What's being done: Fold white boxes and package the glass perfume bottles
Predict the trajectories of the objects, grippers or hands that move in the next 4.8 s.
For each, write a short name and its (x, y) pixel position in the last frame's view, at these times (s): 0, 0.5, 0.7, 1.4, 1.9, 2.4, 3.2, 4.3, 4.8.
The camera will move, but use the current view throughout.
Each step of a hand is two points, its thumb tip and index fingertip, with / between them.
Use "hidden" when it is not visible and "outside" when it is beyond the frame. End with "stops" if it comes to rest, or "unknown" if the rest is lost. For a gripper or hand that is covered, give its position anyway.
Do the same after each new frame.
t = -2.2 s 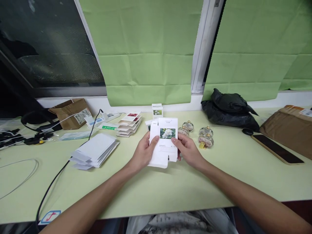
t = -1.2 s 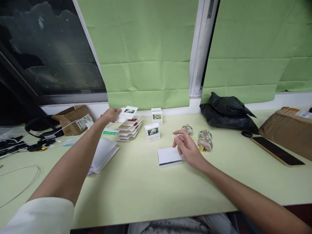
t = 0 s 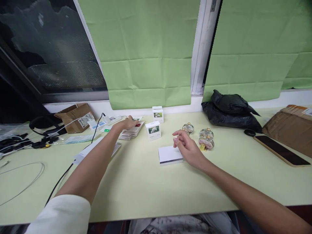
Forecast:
white perfume carton with flower print: (135, 120) (139, 123) (140, 124) (139, 125) (133, 118) (129, 118) stops
white folded cardboard insert: (171, 154) (171, 154) (171, 154) (171, 154) (169, 155) (170, 154) (170, 157) (159, 160) (159, 162)
round glass perfume bottle with silver cap: hidden hidden hidden hidden hidden hidden (160, 167) (154, 169) (165, 158)
left hand: (139, 121)/(131, 119) (145, 129)/(135, 121) (146, 128)/(137, 122) (145, 128)/(135, 125) (142, 123)/(127, 115) (141, 116)/(127, 111) (166, 179)/(169, 157) (152, 184)/(146, 143) (154, 176)/(146, 142)
right hand: (175, 138)/(174, 136) (174, 141)/(172, 138) (174, 141)/(172, 138) (171, 150)/(170, 148) (169, 164)/(167, 148) (171, 163)/(168, 149) (170, 142)/(172, 139) (158, 183)/(154, 161) (171, 170)/(165, 151)

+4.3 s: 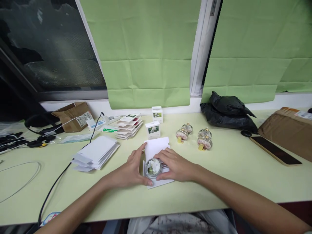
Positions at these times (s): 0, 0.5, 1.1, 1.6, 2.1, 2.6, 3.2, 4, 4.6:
white folded cardboard insert: (158, 159) (158, 161) (155, 163) (151, 160) (152, 147) (155, 151) (156, 149) (155, 156) (157, 156)
round glass perfume bottle with silver cap: (154, 168) (164, 157) (178, 147) (175, 142) stops
left hand: (152, 183)/(146, 143) (153, 176)/(146, 142) (147, 167)/(150, 155) (146, 159)/(147, 152) (149, 148)/(148, 140) (145, 148)/(147, 139) (145, 147)/(149, 144) (145, 145)/(148, 146) (148, 154)/(153, 144)
right hand: (157, 183)/(153, 161) (170, 169)/(164, 151) (182, 155)/(175, 143) (178, 146)/(174, 132) (162, 150)/(165, 145) (162, 154)/(160, 147) (163, 152)/(159, 145) (162, 155)/(156, 150) (165, 158)/(159, 150)

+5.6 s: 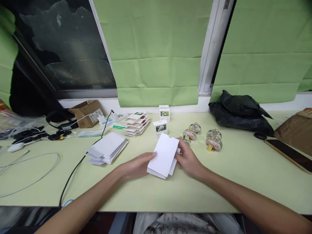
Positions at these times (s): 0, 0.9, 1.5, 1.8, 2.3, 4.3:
white folded cardboard insert: (164, 156) (145, 140) (109, 141) (114, 142) (119, 142) (106, 148)
stack of flat white cardboard inserts: (107, 149) (107, 149) (107, 149) (114, 151) (118, 151) (108, 152)
left hand: (157, 153)/(166, 160) (137, 139)/(138, 131) (103, 141)/(106, 137) (117, 143)/(111, 139) (118, 143)/(114, 137) unknown
right hand: (171, 152)/(169, 144) (170, 151)/(171, 141) (171, 152)/(168, 145) (169, 156)/(164, 152) (133, 154)/(136, 147) (120, 162)/(128, 149)

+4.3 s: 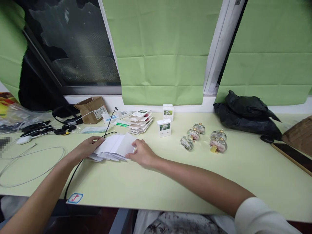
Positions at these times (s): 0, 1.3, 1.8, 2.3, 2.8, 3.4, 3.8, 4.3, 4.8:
white perfume carton with flower print: (164, 127) (164, 127) (163, 129) (170, 144) (171, 150) (170, 151) (167, 144) (166, 143) (167, 145)
right hand: (124, 158)/(131, 146) (188, 143)/(191, 140) (191, 143)/(193, 138) (179, 144)/(176, 140) (178, 149)/(176, 142) (176, 151)/(174, 144) (183, 150)/(175, 145) (178, 147)/(176, 153) (172, 150)/(173, 147)

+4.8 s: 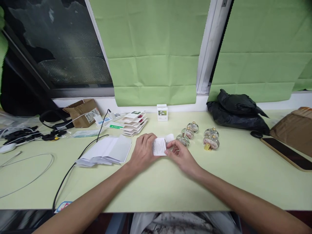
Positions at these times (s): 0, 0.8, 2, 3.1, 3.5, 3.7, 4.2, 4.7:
white perfume carton with flower print: (160, 146) (161, 153) (150, 135) (157, 133) stops
left hand: (164, 152)/(158, 138) (156, 160)/(161, 148) (152, 134)/(154, 129) (155, 134)/(159, 128) (153, 129)/(161, 132) (155, 129)/(163, 135) (153, 127)/(160, 132) (151, 126)/(164, 127)
right hand: (166, 151)/(167, 148) (176, 155)/(172, 161) (191, 157)/(183, 159) (174, 137)/(173, 133) (172, 145)/(169, 136) (172, 145)/(169, 136) (179, 146)/(166, 135) (177, 143)/(171, 137)

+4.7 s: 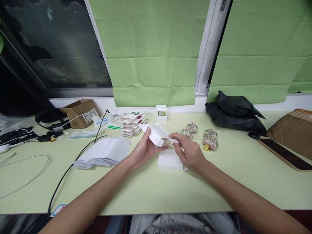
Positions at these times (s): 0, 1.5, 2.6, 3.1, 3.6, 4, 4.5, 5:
white perfume carton with flower print: (158, 135) (166, 127) hidden (136, 118) (141, 125) (139, 118) (139, 115) (139, 114)
left hand: (150, 127)/(163, 128) (160, 137)/(157, 123) unknown
right hand: (176, 144)/(170, 138) (176, 142)/(173, 128) (171, 136)/(168, 136) (185, 143)/(179, 140) (180, 152)/(176, 151) stops

